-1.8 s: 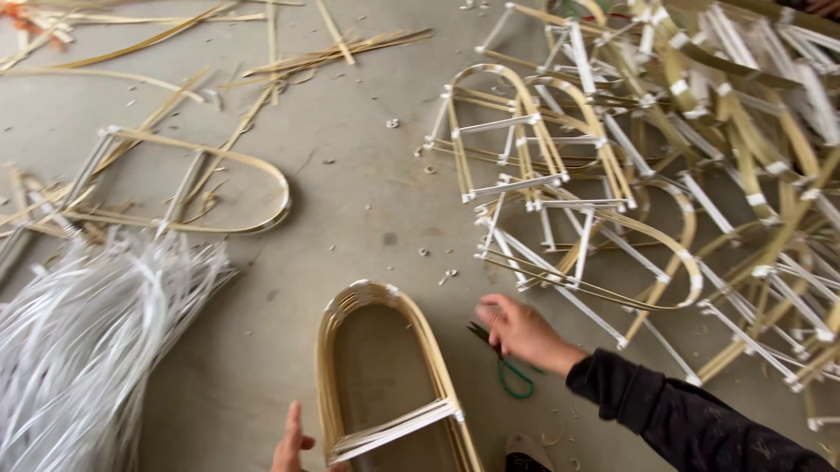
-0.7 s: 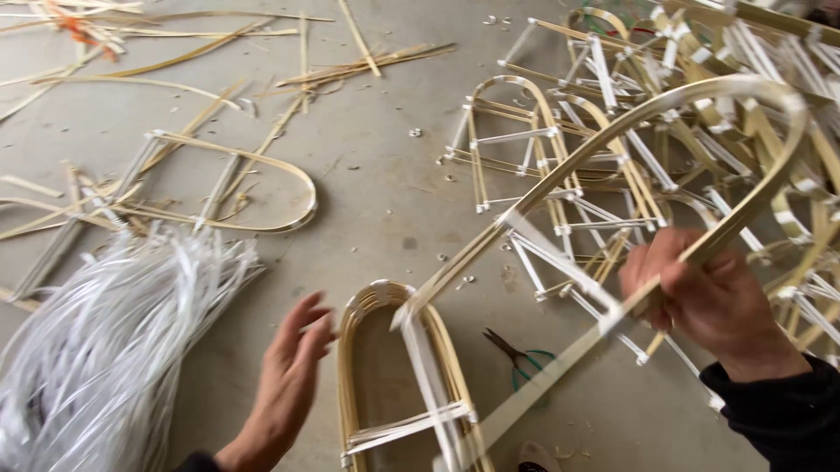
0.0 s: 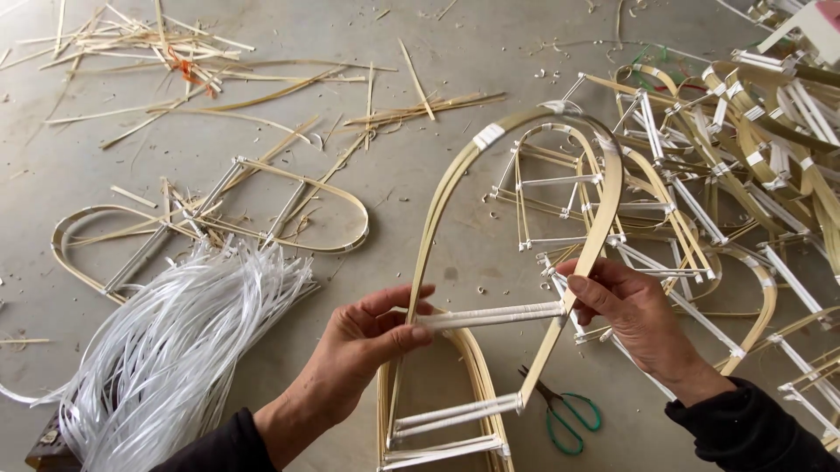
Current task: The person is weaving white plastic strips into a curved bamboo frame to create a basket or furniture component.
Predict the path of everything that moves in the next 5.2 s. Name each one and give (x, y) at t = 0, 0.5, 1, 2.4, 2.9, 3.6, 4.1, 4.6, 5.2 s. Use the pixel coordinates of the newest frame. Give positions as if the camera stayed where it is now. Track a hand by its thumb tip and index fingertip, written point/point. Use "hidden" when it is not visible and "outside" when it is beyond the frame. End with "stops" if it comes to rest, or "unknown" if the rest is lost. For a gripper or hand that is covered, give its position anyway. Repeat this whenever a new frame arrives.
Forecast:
arched bamboo frame with white crossbars: (499, 295) (467, 368) (442, 425) (435, 433) (435, 433) (435, 433) (435, 433) hidden hidden
arched bamboo frame with white crossbars: hidden hidden (627, 262) (627, 262) (657, 243) (576, 226) (461, 350) (435, 417) (436, 424)
left hand: (419, 332)/(429, 292) (404, 382)/(396, 348) (373, 432)/(361, 366) (369, 394)/(336, 361) (361, 382)/(330, 358) (384, 314)/(372, 274) (384, 340)/(386, 309) (370, 421)/(363, 356) (371, 433)/(363, 371)
right hand: (578, 287)/(558, 280) (535, 329)/(540, 276) (491, 390)/(494, 341) (596, 310)/(611, 277) (676, 274)/(679, 280) (700, 408)/(706, 404) (558, 403)/(535, 343) (486, 368)/(487, 325) (488, 383)/(494, 341)

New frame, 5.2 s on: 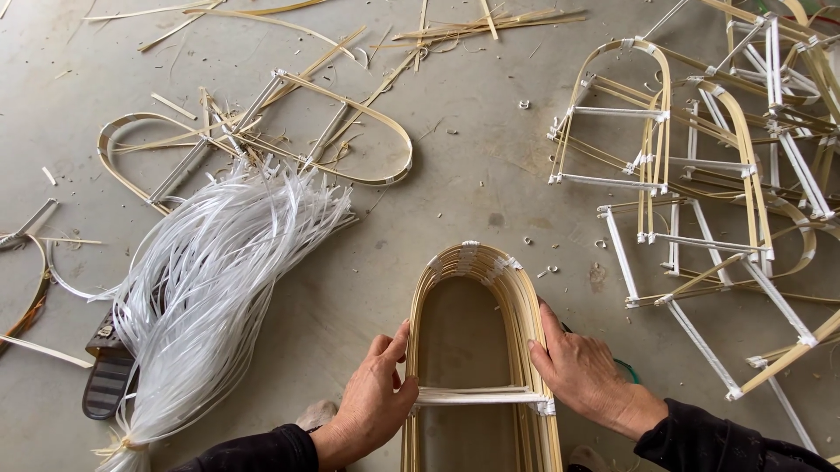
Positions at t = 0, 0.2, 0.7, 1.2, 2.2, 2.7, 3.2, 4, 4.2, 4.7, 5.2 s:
stack of arched bamboo frames: (479, 380) (479, 380) (479, 380) (478, 383) (468, 333) (472, 340) (440, 330) (421, 331) (446, 314) stops
arched bamboo frame with white crossbars: (479, 383) (479, 383) (478, 381) (478, 392) (469, 336) (473, 346) (435, 333) (382, 332) hidden hidden hidden
left hand: (411, 381)/(405, 319) (409, 383)/(406, 322) (415, 374)/(398, 319) (395, 352)/(404, 376) (332, 296)/(338, 300) unknown
right hand: (536, 345)/(546, 302) (535, 348)/(543, 303) (529, 342)/(546, 295) (534, 385)/(527, 387) (568, 320)/(552, 326) (569, 264)/(560, 261) (560, 292)/(549, 289) (567, 362)/(539, 353) (562, 373)/(546, 355) (525, 394)/(519, 367) (540, 391)/(530, 369)

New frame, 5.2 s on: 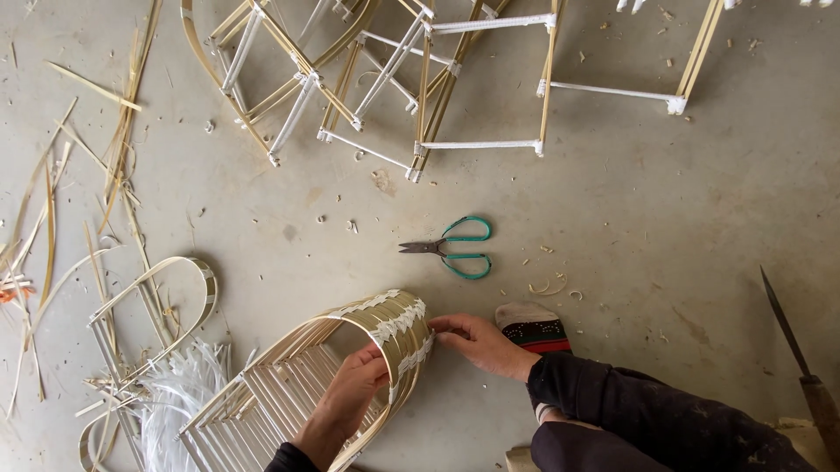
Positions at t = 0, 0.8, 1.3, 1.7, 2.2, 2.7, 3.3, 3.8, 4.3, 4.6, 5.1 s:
left hand: (396, 354)/(410, 344) (403, 357)/(418, 353) (404, 355)/(422, 351) (386, 351)/(416, 339) (391, 354)/(420, 343) (389, 353)/(417, 345) (394, 352)/(421, 347) (396, 345)/(426, 338) (383, 360)/(409, 331) stops
right hand: (443, 338)/(427, 325) (433, 347)/(416, 336) (416, 359)/(418, 335) (446, 359)/(417, 310) (444, 360)/(410, 316) (447, 362)/(419, 312) (451, 369)/(424, 313) (451, 362)/(418, 312) (440, 356)/(407, 313) (429, 358)/(393, 327) (435, 359)/(401, 316)

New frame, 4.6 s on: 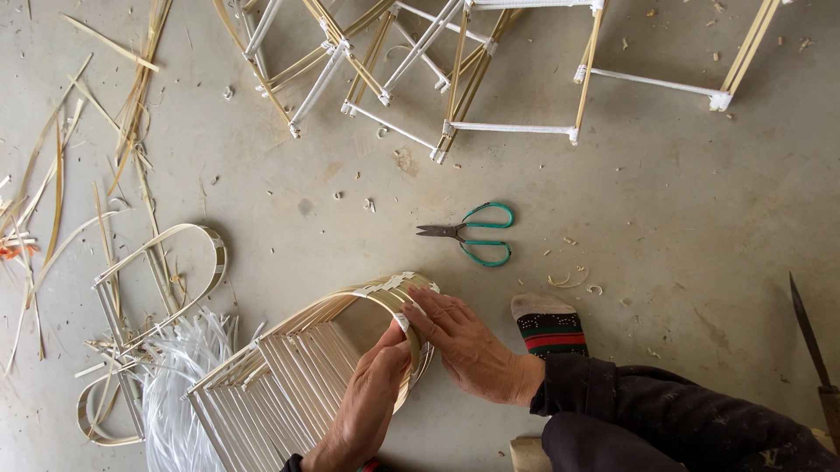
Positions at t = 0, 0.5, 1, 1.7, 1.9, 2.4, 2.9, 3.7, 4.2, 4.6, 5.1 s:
stack of arched bamboo frames: (312, 378) (311, 381) (302, 389) (302, 389) (302, 389) (302, 389) (302, 389) (302, 389) (302, 389) (302, 389) (345, 364)
arched bamboo frame with white crossbars: (528, 20) (528, 20) (528, 20) (502, 21) (433, 2) (325, 217) (285, 383) (300, 388) (310, 384) (322, 379) (355, 357)
left hand: (403, 345)/(424, 312) (402, 349)/(422, 315) (397, 349)/(418, 311) (330, 351)/(344, 320) (337, 352)/(364, 317) (262, 389)/(275, 357) (202, 458)/(221, 451) (211, 453)/(195, 437) (234, 444)/(213, 426) (246, 437)/(234, 429) (265, 429)/(267, 409)
right hand: (437, 341)/(405, 307) (442, 343)/(413, 296) (449, 287)/(435, 241) (545, 81)/(526, 76) (508, 177)/(490, 164) (452, 286)/(402, 185) (416, 293)/(408, 218) (439, 324)/(430, 256) (440, 319)/(432, 257) (452, 313)/(441, 255) (476, 248)/(469, 231)

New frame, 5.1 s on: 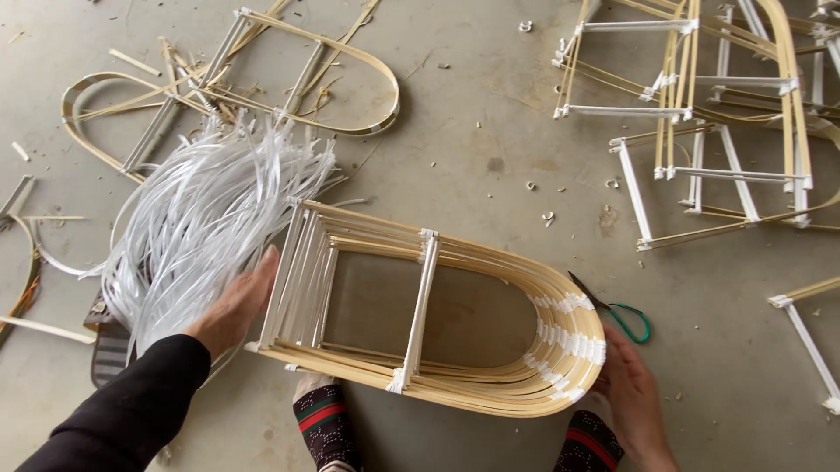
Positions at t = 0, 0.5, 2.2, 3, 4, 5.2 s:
stack of arched bamboo frames: (423, 315) (421, 305) (446, 376) stops
single white plastic strip: hidden hidden hidden (350, 341) (414, 313) (439, 380)
left hand: (268, 275)/(277, 258) (296, 284)/(309, 287) (256, 269)/(260, 267) (340, 320)/(352, 308) (396, 340)/(405, 343) (373, 342)/(381, 336)
right hand: (610, 351)/(600, 329) (632, 348)/(620, 336) (693, 272)/(673, 244) (483, 331)/(475, 317) (473, 397)/(472, 383) (409, 369)/(398, 366)

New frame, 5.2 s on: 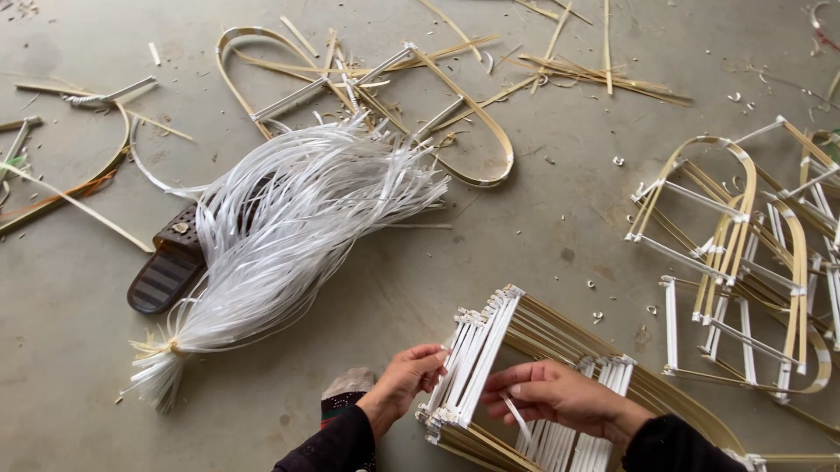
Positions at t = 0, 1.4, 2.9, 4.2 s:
single white plastic strip: (512, 409) (515, 379) (498, 355) (506, 337)
left hand: (443, 356)/(448, 355) (500, 361)/(514, 356) (468, 356)/(476, 360) (473, 286)/(464, 309)
right hand: (507, 386)/(485, 382) (523, 390)/(514, 372) (528, 349)/(524, 355) (547, 327)/(553, 351)

